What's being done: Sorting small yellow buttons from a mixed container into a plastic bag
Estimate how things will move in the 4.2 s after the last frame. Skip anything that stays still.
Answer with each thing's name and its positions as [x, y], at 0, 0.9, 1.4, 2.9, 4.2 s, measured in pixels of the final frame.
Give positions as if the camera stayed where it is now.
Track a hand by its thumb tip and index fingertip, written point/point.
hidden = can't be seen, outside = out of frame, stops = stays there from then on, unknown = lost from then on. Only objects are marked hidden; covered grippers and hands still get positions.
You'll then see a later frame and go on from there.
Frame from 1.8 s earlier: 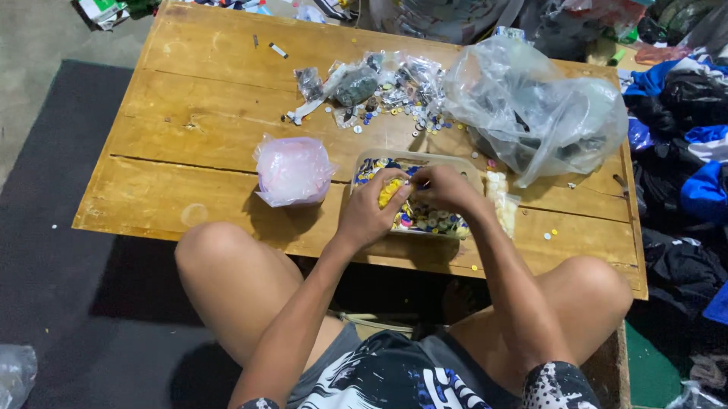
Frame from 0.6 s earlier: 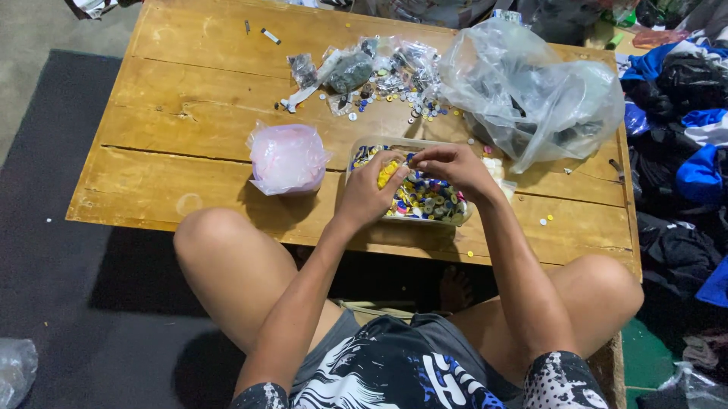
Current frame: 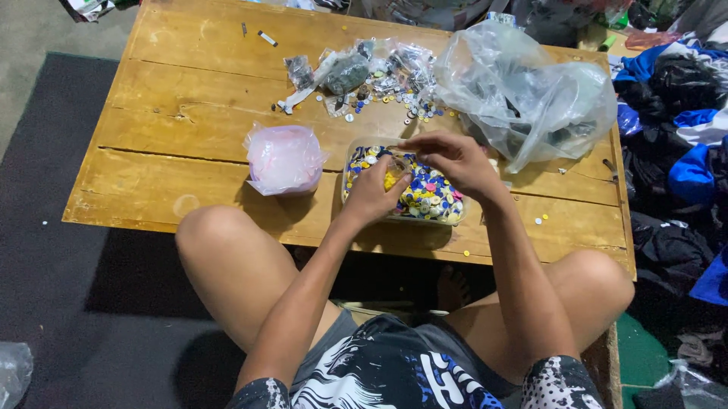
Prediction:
small bag of yellow buttons: [394, 177] [395, 167] [367, 159] [364, 160] [386, 179]
left hand: [408, 178]/[401, 171] [416, 163]/[412, 155] [385, 159]/[377, 146] [381, 160]/[377, 150] [394, 190]/[395, 171]
right hand: [415, 158]/[402, 141] [434, 156]/[423, 151] [406, 186]/[398, 178] [410, 174]/[403, 169] [405, 164]/[397, 151]

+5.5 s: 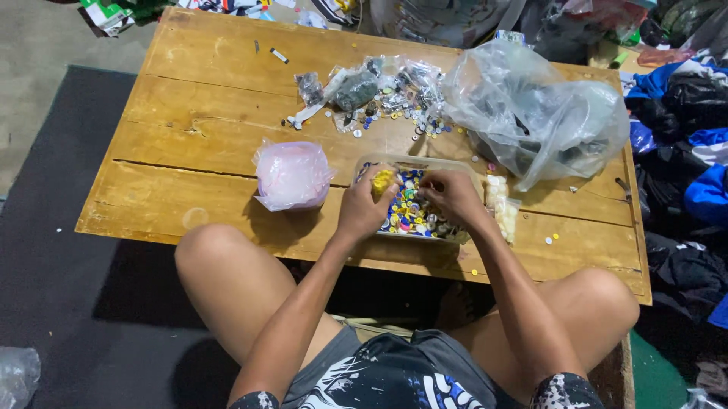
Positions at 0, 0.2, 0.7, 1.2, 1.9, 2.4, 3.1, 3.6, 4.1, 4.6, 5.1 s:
small bag of yellow buttons: [383, 181] [389, 184] [394, 184] [394, 186] [407, 193] [393, 180] [400, 181] [406, 195] [405, 188] [393, 187] [386, 188]
left hand: [395, 188]/[392, 172] [404, 192]/[396, 175] [408, 191]/[405, 176] [410, 194]/[405, 178] [418, 200]/[420, 187] [409, 178]/[406, 177] [417, 181]/[413, 176] [420, 202]/[414, 192] [426, 189]/[420, 181] [412, 188]/[405, 182] [404, 189]/[397, 184]
right hand: [418, 193]/[416, 185] [420, 191]/[418, 184] [432, 175]/[428, 162] [431, 167]/[429, 160] [432, 165]/[417, 154] [426, 193]/[420, 185] [409, 186]/[410, 181] [433, 186]/[413, 171] [423, 224]/[420, 194] [408, 201]/[404, 188] [433, 181]/[426, 175]

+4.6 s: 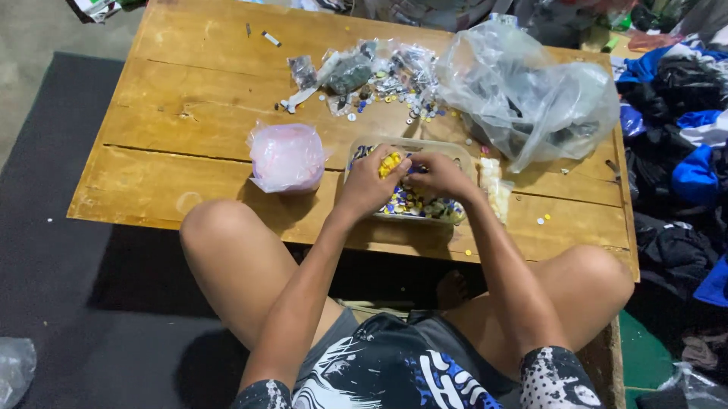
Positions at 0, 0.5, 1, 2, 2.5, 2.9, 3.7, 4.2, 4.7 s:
small bag of yellow buttons: [390, 164] [382, 167] [376, 169] [377, 170] [380, 170] [380, 171] [383, 175] [396, 185] [397, 186]
left hand: [409, 164]/[401, 159] [401, 167]/[394, 163] [396, 168]/[390, 165] [395, 167]/[391, 165] [398, 169]/[393, 168] [397, 168]/[394, 169] [399, 178]/[395, 174] [409, 193]/[409, 181] [407, 199]/[411, 182]
right hand: [404, 181]/[400, 168] [429, 160]/[422, 155] [428, 173]/[424, 167] [423, 164]/[425, 158] [437, 186]/[431, 185] [424, 192]/[417, 183] [426, 176]/[421, 172] [415, 175]/[408, 165] [410, 188]/[398, 180]

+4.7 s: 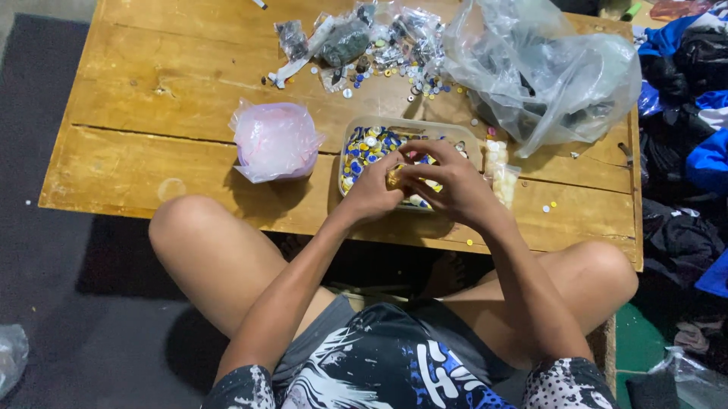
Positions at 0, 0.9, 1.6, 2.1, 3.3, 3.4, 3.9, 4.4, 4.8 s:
small bag of yellow buttons: [396, 177] [411, 181] [415, 178] [411, 171] [465, 153] [507, 136] [514, 177] stops
left hand: [407, 190]/[411, 172] [415, 176]/[422, 157] [411, 163]/[420, 150] [408, 159]/[417, 150] [416, 170]/[419, 146] [417, 171]/[423, 151] [402, 157]/[411, 145] [308, 143]/[292, 119] [296, 115]/[294, 110]
right hand: [410, 181]/[397, 173] [423, 179]/[414, 163] [422, 165]/[419, 160] [420, 172]/[415, 161] [461, 155]/[461, 148] [498, 138]/[505, 129] [513, 169]/[508, 153] [500, 150]/[493, 132] [477, 155]/[471, 143]

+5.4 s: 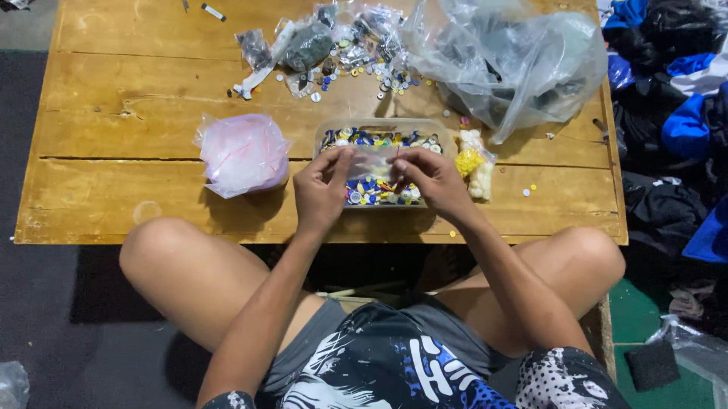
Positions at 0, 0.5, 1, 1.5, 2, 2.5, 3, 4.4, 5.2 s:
small clear zip bag: [372, 162] [383, 150] [385, 181] [384, 185] [386, 187] [386, 189] [374, 172] [346, 162] [353, 164]
left hand: [354, 153]/[358, 153] [374, 171]/[365, 168] [382, 179]/[389, 179] [387, 188]/[386, 179] [389, 206]/[395, 161] [386, 201]/[393, 172] [372, 183]/[373, 155] [364, 164]/[355, 139] [369, 166]/[363, 143]
right hand: [398, 165]/[391, 159] [401, 162]/[406, 161] [388, 189]/[394, 186] [393, 184]/[393, 177] [393, 183]/[389, 184] [397, 188]/[396, 182] [399, 165]/[390, 159] [408, 161]/[385, 142] [406, 157]/[391, 143]

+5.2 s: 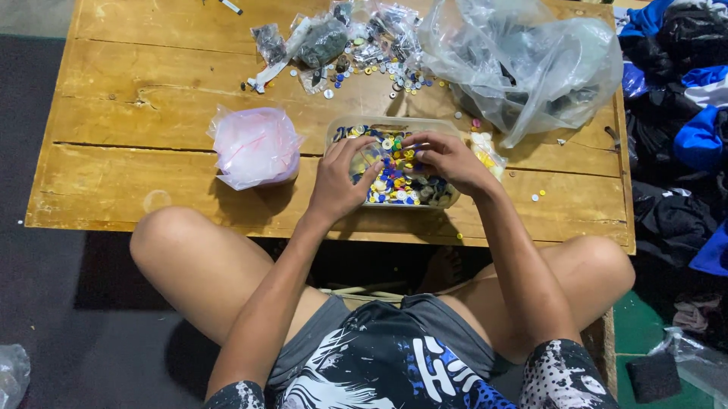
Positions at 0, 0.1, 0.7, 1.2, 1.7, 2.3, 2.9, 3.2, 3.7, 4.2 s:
small clear zip bag: [365, 160] [365, 161] [367, 163] [383, 171] [382, 169] [383, 170] [388, 174] [376, 160] stops
left hand: [381, 162]/[376, 139] [381, 163]/[377, 140] [383, 166]/[378, 142] [387, 185]/[388, 155] [396, 177]/[391, 150] [389, 181]/[391, 152] [396, 182]/[391, 156] [395, 164]/[386, 142] stops
right hand: [417, 155]/[403, 140] [420, 155]/[403, 140] [414, 153]/[400, 146] [398, 158]/[392, 153] [421, 153]/[399, 146] [420, 148]/[396, 133] [411, 167]/[403, 114] [438, 149]/[426, 134] [419, 163]/[408, 149] [420, 156]/[410, 144]

